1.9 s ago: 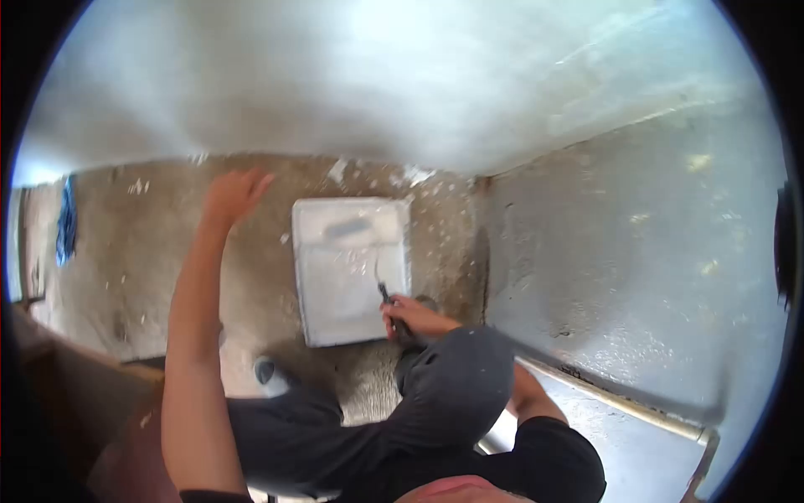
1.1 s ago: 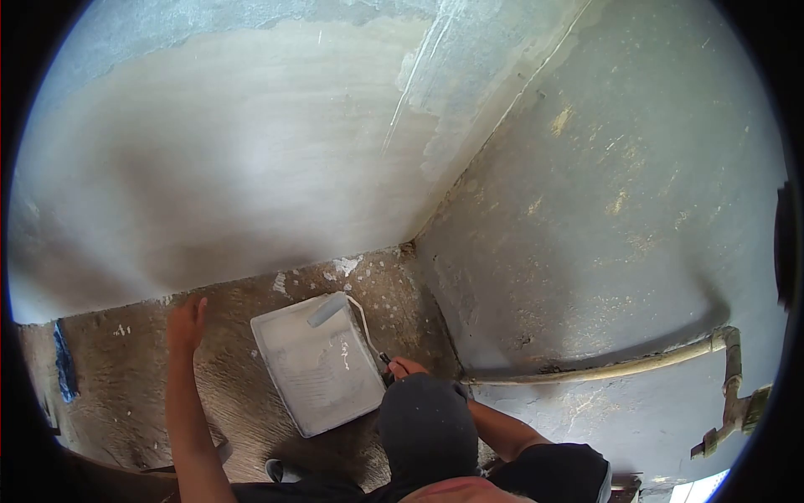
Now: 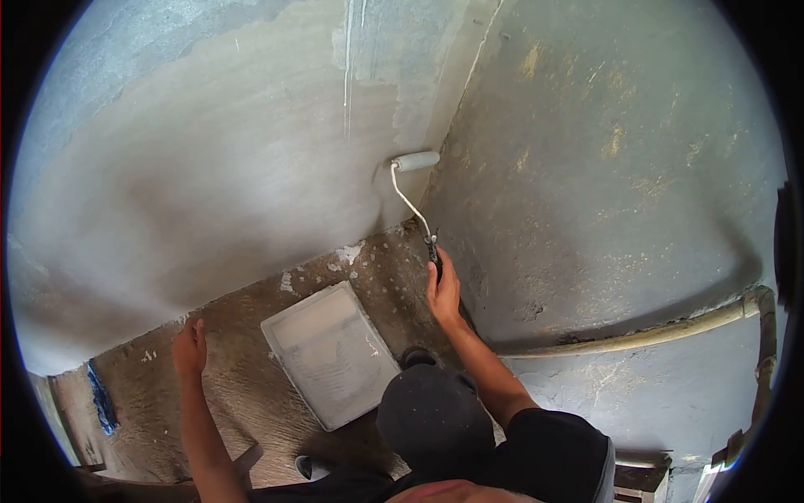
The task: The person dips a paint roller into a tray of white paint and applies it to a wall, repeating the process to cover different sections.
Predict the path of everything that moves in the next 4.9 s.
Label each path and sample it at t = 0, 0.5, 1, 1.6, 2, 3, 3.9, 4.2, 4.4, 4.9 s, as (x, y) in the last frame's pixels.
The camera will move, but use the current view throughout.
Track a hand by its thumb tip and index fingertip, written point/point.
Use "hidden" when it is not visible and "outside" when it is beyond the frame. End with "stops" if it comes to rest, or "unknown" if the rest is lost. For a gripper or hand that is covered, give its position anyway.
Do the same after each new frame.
small paint roller with black handle: (407, 201) (399, 220) (392, 245) (397, 245) (407, 232) (446, 80) outside (450, 80) outside (461, 9)
left hand: (201, 322)/(197, 325) (206, 321)/(203, 324) (205, 320)/(203, 323) (207, 319)/(205, 320) (209, 313)/(205, 315) (206, 311)/(203, 313) (207, 311)/(202, 312) (199, 305)/(196, 309) (198, 308)/(195, 314) (190, 308)/(187, 315)
right hand: (433, 263)/(441, 248) (425, 272)/(429, 257) (421, 287)/(425, 273) (431, 281)/(433, 269) (439, 276)/(441, 261) (472, 161)/(480, 136) (505, 58)/(510, 44) (472, 148)/(479, 128) (509, 72)/(520, 50) (477, 96)/(486, 80)

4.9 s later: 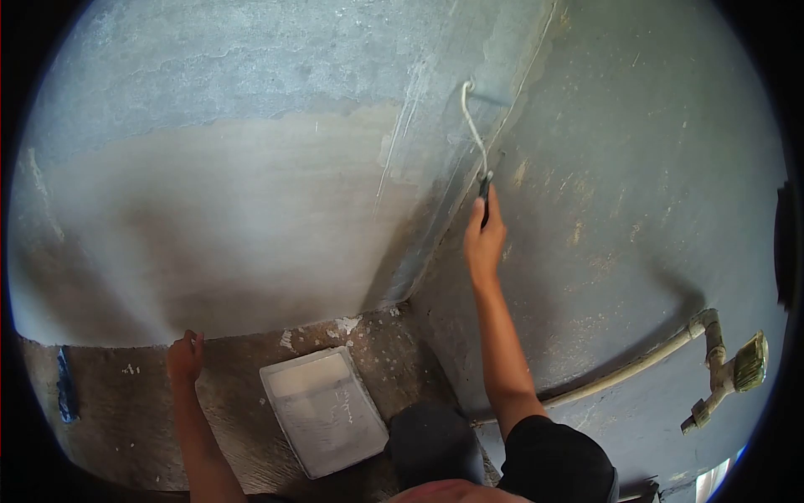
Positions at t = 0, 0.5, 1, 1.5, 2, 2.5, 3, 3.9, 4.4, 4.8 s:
small paint roller with black handle: (475, 133) (442, 200) (521, 32) (418, 247) (386, 324) (403, 284) (414, 195) (389, 145) (417, 236) (313, 136)
left hand: (199, 336)/(192, 341) (191, 344)/(181, 341) (198, 337)/(188, 340) (191, 346)/(182, 350) (191, 344)/(183, 349) (193, 344)/(184, 348) (201, 335)/(193, 342) (199, 337)/(190, 346) stops
right hand: (478, 202)/(485, 190) (452, 259)/(462, 240) (518, 51)/(528, 41) (427, 297)/(436, 282) (405, 356)/(410, 344) (420, 330)/(425, 312) (430, 260)/(437, 239) (433, 210)/(431, 188) (450, 280)/(450, 263) (389, 163)/(383, 145)

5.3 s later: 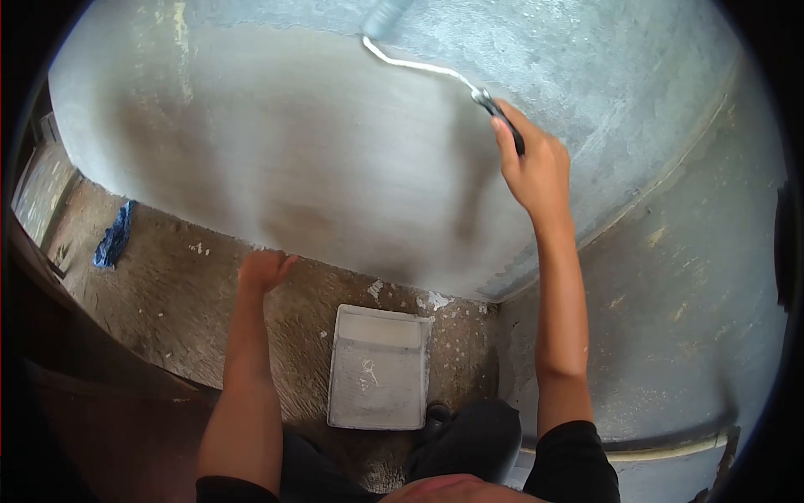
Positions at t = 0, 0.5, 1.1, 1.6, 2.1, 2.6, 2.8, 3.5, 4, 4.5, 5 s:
small paint roller with black handle: (425, 67) (530, 265) (513, 123) (526, 268) (464, 129) (523, 286) (540, 218) (522, 258) (545, 169) (512, 277) (577, 181)
right hand: (497, 122)/(498, 107) (544, 313)/(549, 304) (548, 197)/(551, 184) (541, 317)/(545, 307) (513, 193)/(517, 178) (533, 333)/(537, 327) (548, 277)/(552, 267) (529, 310)/(533, 304) (553, 237)/(556, 226) (510, 327)/(511, 320) (576, 247)/(580, 237)

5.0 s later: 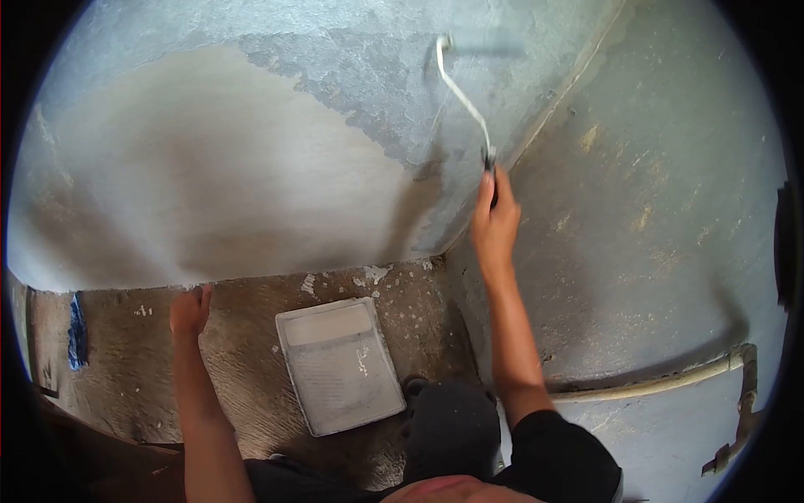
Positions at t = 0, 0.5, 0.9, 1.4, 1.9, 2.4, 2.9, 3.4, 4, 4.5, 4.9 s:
small paint roller with black handle: (465, 101) (432, 97) (430, 260) (424, 188) (426, 263) (418, 251) (421, 280) (361, 364) (338, 348) (349, 361) (357, 368)
right hand: (486, 177)/(490, 164) (468, 173)/(472, 157) (448, 301)/(451, 294) (446, 245)/(451, 232) (445, 304)/(449, 298) (432, 293)/(436, 285) (439, 314)/(443, 311) (410, 392)/(408, 385) (356, 384)/(354, 374) (381, 393)/(378, 386) (385, 396)/(381, 395)

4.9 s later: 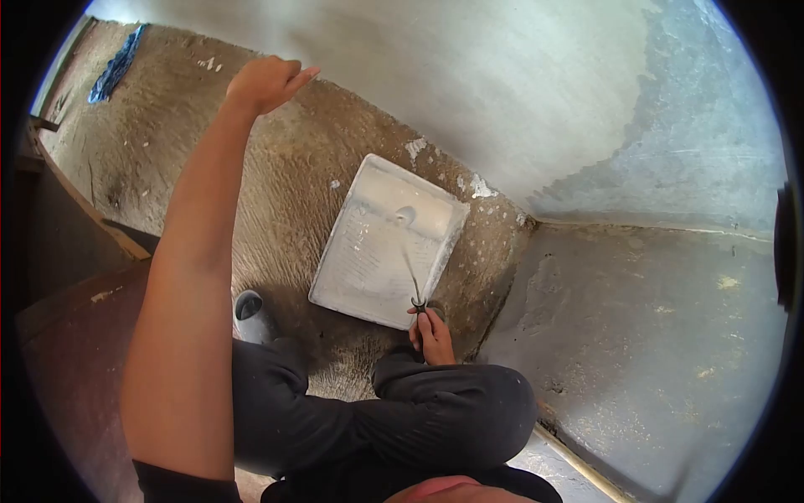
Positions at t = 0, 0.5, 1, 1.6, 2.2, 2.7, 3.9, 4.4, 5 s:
small paint roller with black handle: (410, 267) (424, 261) (418, 267) (442, 266) (474, 253) (591, 224) hidden (669, 123) (655, 166)
left hand: (315, 67)/(283, 82) (314, 72)/(284, 83) (318, 69)/(286, 83) (319, 71)/(289, 80) (320, 73)/(290, 82) (315, 77)/(287, 87) (298, 90)/(265, 109) (318, 97)/(283, 107) (305, 91)/(277, 96)
right hand: (417, 315)/(410, 309) (422, 319)/(428, 309) (425, 316)/(431, 307) (430, 318)/(435, 311) (449, 305)/(447, 303) (553, 277)/(563, 271) unknown

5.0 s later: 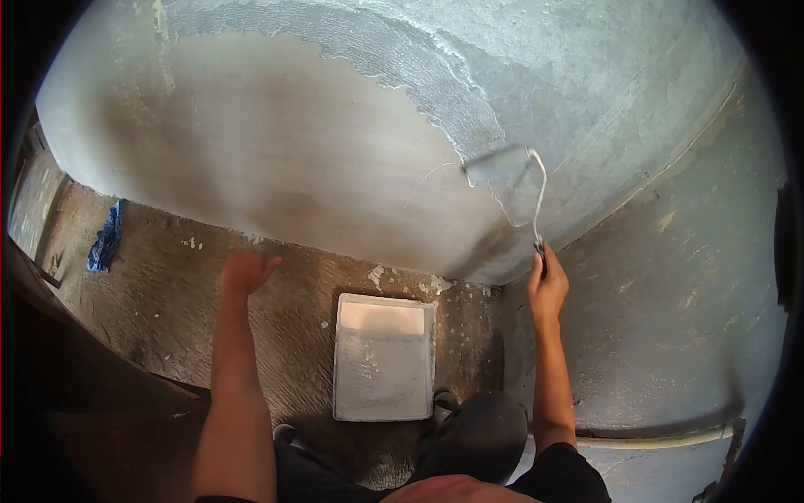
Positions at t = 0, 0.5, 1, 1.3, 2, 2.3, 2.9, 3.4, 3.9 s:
small paint roller with black handle: (541, 195) (501, 99) (542, 270) (532, 216) (510, 259) (498, 295) (495, 282) (511, 281) (514, 280)
right hand: (540, 254)/(545, 244) (513, 174)/(515, 167) (533, 317)/(538, 314) (526, 273)/(529, 266) (497, 307)/(500, 301) (489, 333)/(489, 333) (481, 322)/(482, 320) (494, 324)/(486, 325) (504, 323)/(502, 321)

